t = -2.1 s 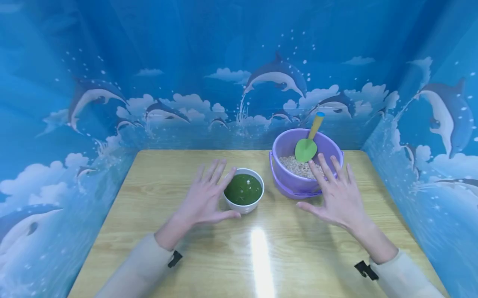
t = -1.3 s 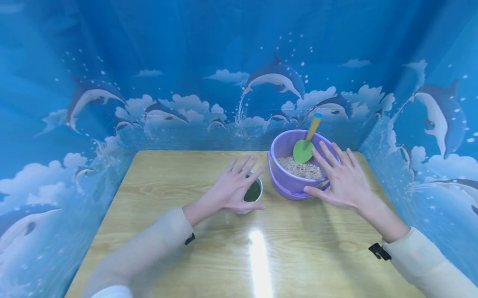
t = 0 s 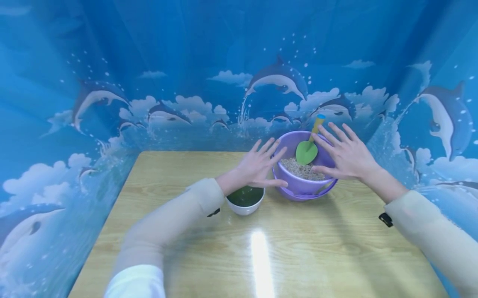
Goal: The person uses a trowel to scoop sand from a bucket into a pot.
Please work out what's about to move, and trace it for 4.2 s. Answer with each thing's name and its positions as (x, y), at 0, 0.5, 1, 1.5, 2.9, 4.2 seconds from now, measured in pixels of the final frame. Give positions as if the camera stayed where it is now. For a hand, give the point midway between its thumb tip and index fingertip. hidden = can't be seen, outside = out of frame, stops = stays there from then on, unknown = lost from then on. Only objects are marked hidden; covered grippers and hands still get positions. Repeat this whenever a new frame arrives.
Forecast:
right hand: (313, 152) (311, 149) (307, 146) (304, 149) (315, 139) (324, 138)

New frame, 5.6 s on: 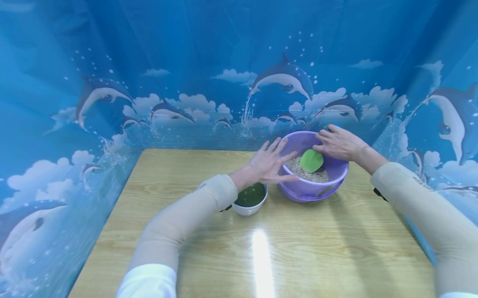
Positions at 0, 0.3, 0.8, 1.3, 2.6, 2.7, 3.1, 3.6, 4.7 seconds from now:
green toy trowel with yellow handle: (314, 156) (313, 159) (305, 165) (305, 167) (309, 165) (309, 165) (312, 164) (315, 162) (316, 161)
right hand: (322, 148) (319, 152) (310, 157) (308, 161) (317, 160) (318, 160) (322, 160) (325, 159) (327, 159)

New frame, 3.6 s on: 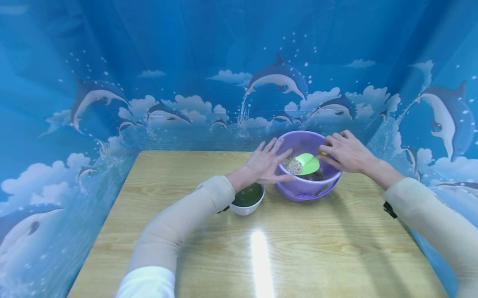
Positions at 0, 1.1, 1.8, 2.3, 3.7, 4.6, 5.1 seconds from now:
green toy trowel with yellow handle: (311, 161) (312, 160) (313, 158) (309, 159) (284, 167) (269, 173) (263, 173)
right hand: (321, 158) (322, 158) (323, 155) (319, 156) (292, 161) (277, 167) (271, 166)

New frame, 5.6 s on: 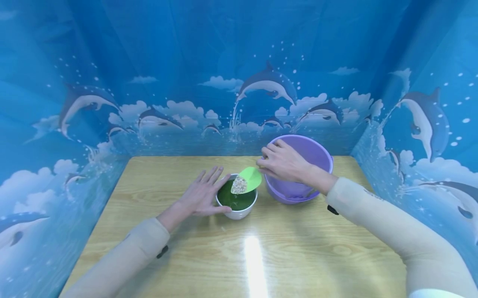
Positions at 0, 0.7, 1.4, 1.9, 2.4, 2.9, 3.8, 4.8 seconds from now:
green toy trowel with yellow handle: (252, 175) (250, 178) (247, 180) (251, 178) (253, 177) (258, 175) (270, 170) (295, 157)
right hand: (259, 169) (255, 170) (252, 170) (256, 169) (261, 165) (266, 164) (280, 161) (306, 150)

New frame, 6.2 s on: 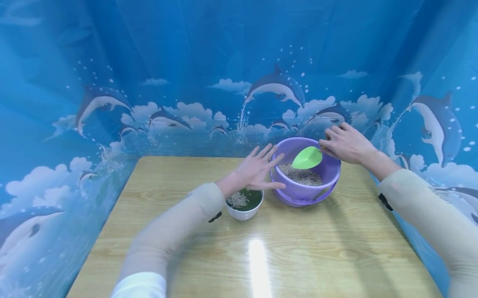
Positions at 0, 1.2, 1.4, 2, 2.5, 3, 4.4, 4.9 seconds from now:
green toy trowel with yellow handle: (311, 156) (316, 158) (317, 158) (319, 159) (317, 162) (313, 167) (300, 175) (299, 175)
right hand: (324, 150) (320, 150) (320, 150) (324, 149) (322, 154) (315, 160) (302, 170) (302, 171)

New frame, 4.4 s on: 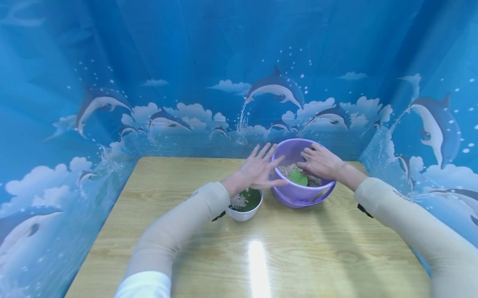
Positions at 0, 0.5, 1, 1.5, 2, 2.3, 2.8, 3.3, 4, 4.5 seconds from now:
green toy trowel with yellow handle: (300, 176) (298, 176) (298, 175) (299, 174) (302, 172) (303, 171) (306, 168) (308, 167) stops
right hand: (302, 171) (301, 172) (302, 170) (304, 168) (308, 167) (310, 166) (314, 166) (316, 164) stops

